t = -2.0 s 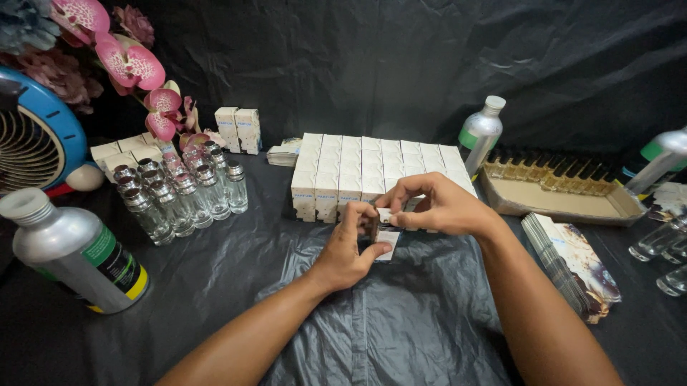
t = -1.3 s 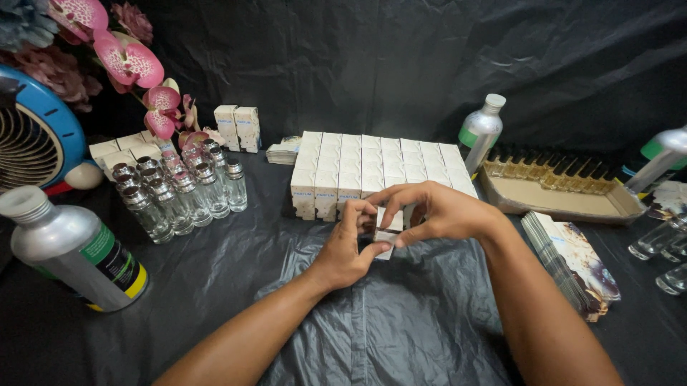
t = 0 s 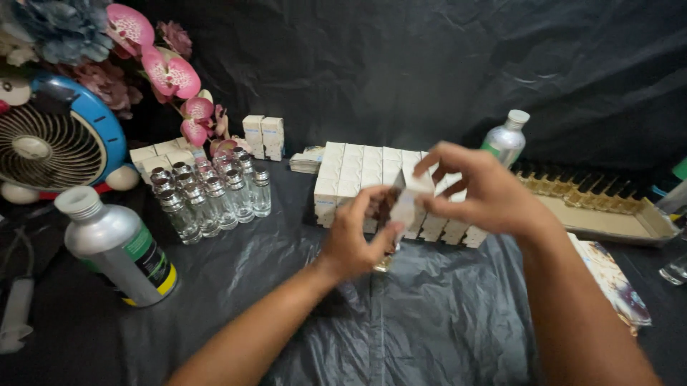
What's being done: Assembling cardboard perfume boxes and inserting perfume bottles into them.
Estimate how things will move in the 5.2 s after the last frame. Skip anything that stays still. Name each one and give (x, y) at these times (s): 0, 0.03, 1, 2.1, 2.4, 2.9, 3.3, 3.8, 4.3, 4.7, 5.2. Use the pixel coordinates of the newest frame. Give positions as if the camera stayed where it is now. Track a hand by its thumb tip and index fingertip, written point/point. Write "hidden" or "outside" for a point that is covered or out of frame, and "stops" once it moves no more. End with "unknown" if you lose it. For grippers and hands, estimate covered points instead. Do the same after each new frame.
assembled printed perfume box: (404, 208) (403, 200) (380, 200) (385, 199) (386, 203) (393, 215) (418, 241) (411, 247) (411, 248) (406, 246) (403, 247)
small black-capped perfume bottle: (383, 261) (383, 261) (383, 261) (383, 261) (382, 251) (437, 240) (458, 205) (439, 227) (435, 222) (415, 233) hidden
left hand: (405, 225)/(393, 191) (402, 220)/(390, 186) (391, 213)/(373, 185) (382, 221)/(367, 166) (384, 231)/(391, 180) (385, 239)/(406, 196) (412, 268)/(422, 224) (410, 266)/(415, 225) (408, 268)/(416, 226) (408, 260)/(409, 222) (407, 259)/(400, 220)
right hand: (419, 203)/(415, 173) (416, 198)/(412, 167) (410, 222)/(405, 178) (432, 205)/(433, 173) (382, 270)/(391, 240) (418, 247)/(432, 233) (448, 227)/(445, 184) (435, 234)/(425, 211) (443, 230)/(428, 212) (431, 237)/(419, 229) (433, 250)/(411, 241)

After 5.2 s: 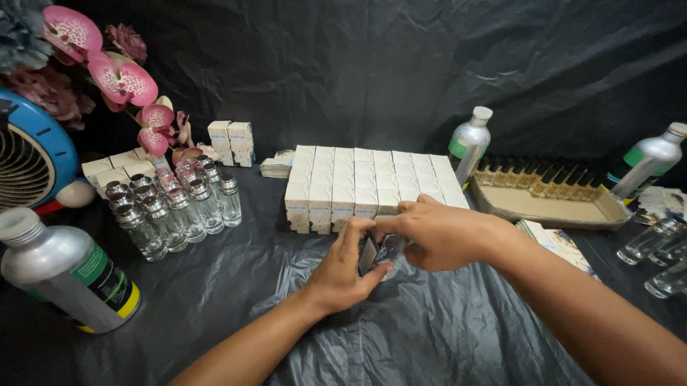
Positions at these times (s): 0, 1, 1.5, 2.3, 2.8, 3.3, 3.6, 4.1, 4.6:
assembled printed perfume box: (381, 253) (377, 254) (379, 256) (380, 255) (377, 236) (368, 216) (374, 215) (348, 157) (316, 148)
left hand: (385, 264)/(376, 225) (393, 263)/(386, 242) (394, 266)/(370, 239) (391, 260)/(362, 226) (377, 245)/(353, 217) (385, 232)/(354, 186) (373, 226)/(366, 187) (341, 181)/(327, 144) (321, 175)/(307, 140)
right hand: (410, 255)/(388, 246) (393, 239)/(385, 224) (388, 253)/(375, 238) (386, 256)/(367, 242) (403, 256)/(394, 222) (387, 259)/(381, 249) (394, 199)/(384, 158) (347, 153)/(351, 119) (316, 139)/(315, 108)

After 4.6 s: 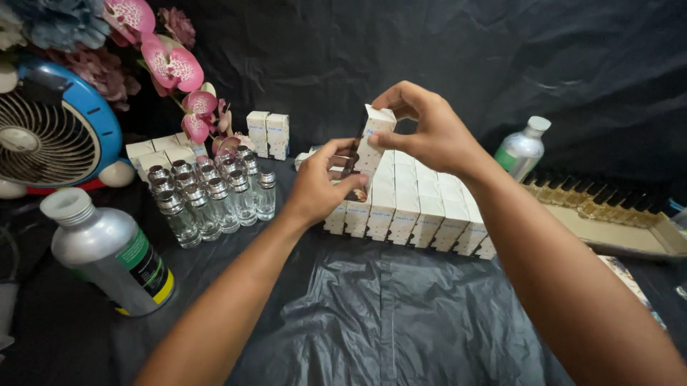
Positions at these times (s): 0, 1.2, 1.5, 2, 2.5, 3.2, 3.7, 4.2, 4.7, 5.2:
assembled printed perfume box: (369, 150) (373, 167) (376, 190) (382, 204) (393, 211) (393, 206) (393, 202) (391, 200) (397, 198) (397, 195)
left hand: (369, 179)/(357, 140) (397, 211)/(375, 165) (401, 221)/(387, 183) (381, 212)/(345, 175) (379, 205)/(362, 198) (388, 204)/(376, 188) (401, 215)/(383, 187) (396, 222)/(372, 170) (405, 222)/(377, 166) (407, 225)/(377, 160)
right hand: (373, 141)/(375, 108) (409, 209)/(404, 197) (417, 226)/(421, 207) (425, 224)/(429, 203) (432, 218)/(433, 194) (411, 254)/(410, 215) (420, 236)/(421, 211) (429, 232)/(421, 216) (437, 220)/(427, 198) (439, 216)/(431, 198)

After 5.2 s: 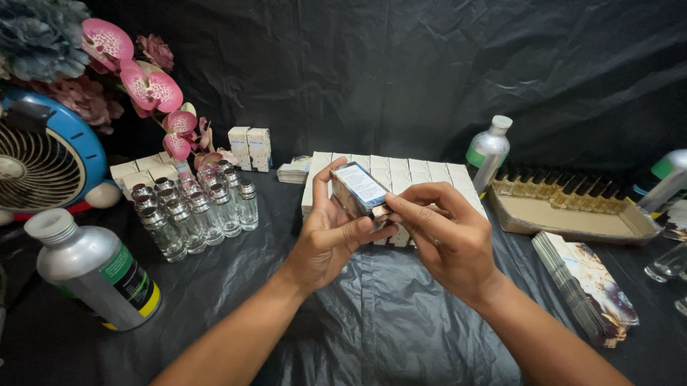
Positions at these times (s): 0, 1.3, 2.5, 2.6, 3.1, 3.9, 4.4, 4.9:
assembled printed perfume box: (361, 194) (364, 194) (369, 202) (369, 202) (353, 187) (339, 132) (319, 132) (320, 138)
left hand: (372, 221)/(344, 163) (376, 223)/(345, 159) (381, 225)/(357, 169) (383, 224)/(355, 164) (386, 218)/(325, 143) (346, 167)/(318, 139) (307, 156)/(307, 141) (309, 160)/(305, 144)
right hand: (399, 210)/(388, 193) (401, 207)/(394, 203) (409, 209)/(390, 209) (412, 210)/(387, 207) (384, 214)/(388, 213) (329, 148)/(341, 122) (314, 145)/(314, 112) (313, 148)/(310, 114)

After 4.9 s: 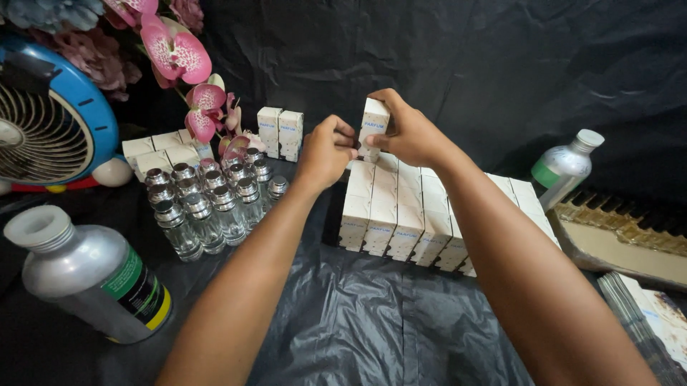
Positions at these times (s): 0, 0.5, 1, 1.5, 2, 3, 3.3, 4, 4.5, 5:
flat printed perfume carton: (668, 316) (668, 316) (668, 316) (668, 316) (668, 316) (685, 319) (664, 284) (476, 233) (461, 227) (456, 232)
left hand: (355, 154)/(353, 135) (353, 155)/(352, 136) (347, 145)/(347, 135) (528, 175)/(530, 172) outside/(665, 303) outside/(679, 303) outside/(684, 259) (532, 243)/(512, 216) (491, 225)/(492, 195) (481, 237)/(487, 202)
right hand: (366, 142)/(367, 100) (367, 146)/(374, 100) (395, 152)/(399, 80) (559, 206)/(558, 195) outside outside outside (532, 219)/(546, 184) (487, 278)/(494, 259) (484, 274)/(489, 253)

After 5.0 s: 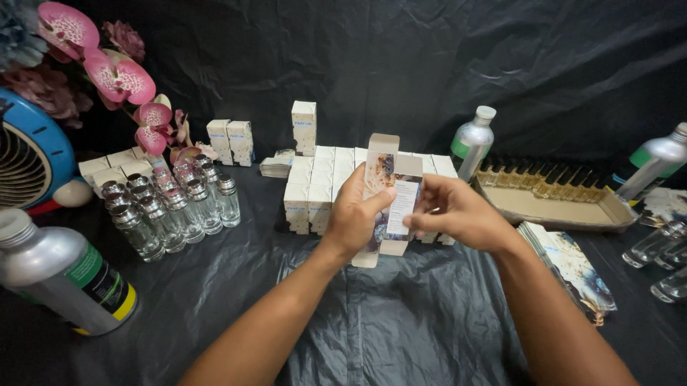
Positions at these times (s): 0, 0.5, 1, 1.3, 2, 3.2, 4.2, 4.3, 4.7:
flat printed perfume carton: (388, 200) (388, 205) (387, 204) (385, 198) (395, 245) (383, 213) (376, 208) (376, 208) (381, 215)
left hand: (393, 195)/(396, 167) (393, 196)/(399, 167) (394, 195)/(398, 163) (389, 189)/(389, 158) (396, 239)/(399, 221) (393, 194)/(385, 199) (383, 187)/(377, 192) (385, 186)/(378, 190) (393, 195)/(384, 198)
right hand: (402, 225)/(405, 208) (410, 192)/(415, 181) (411, 201)/(413, 190) (401, 216)/(405, 188) (411, 223)/(413, 171) (405, 195)/(409, 194) (384, 234)/(388, 229) (383, 241)/(387, 236) (399, 201)/(402, 206)

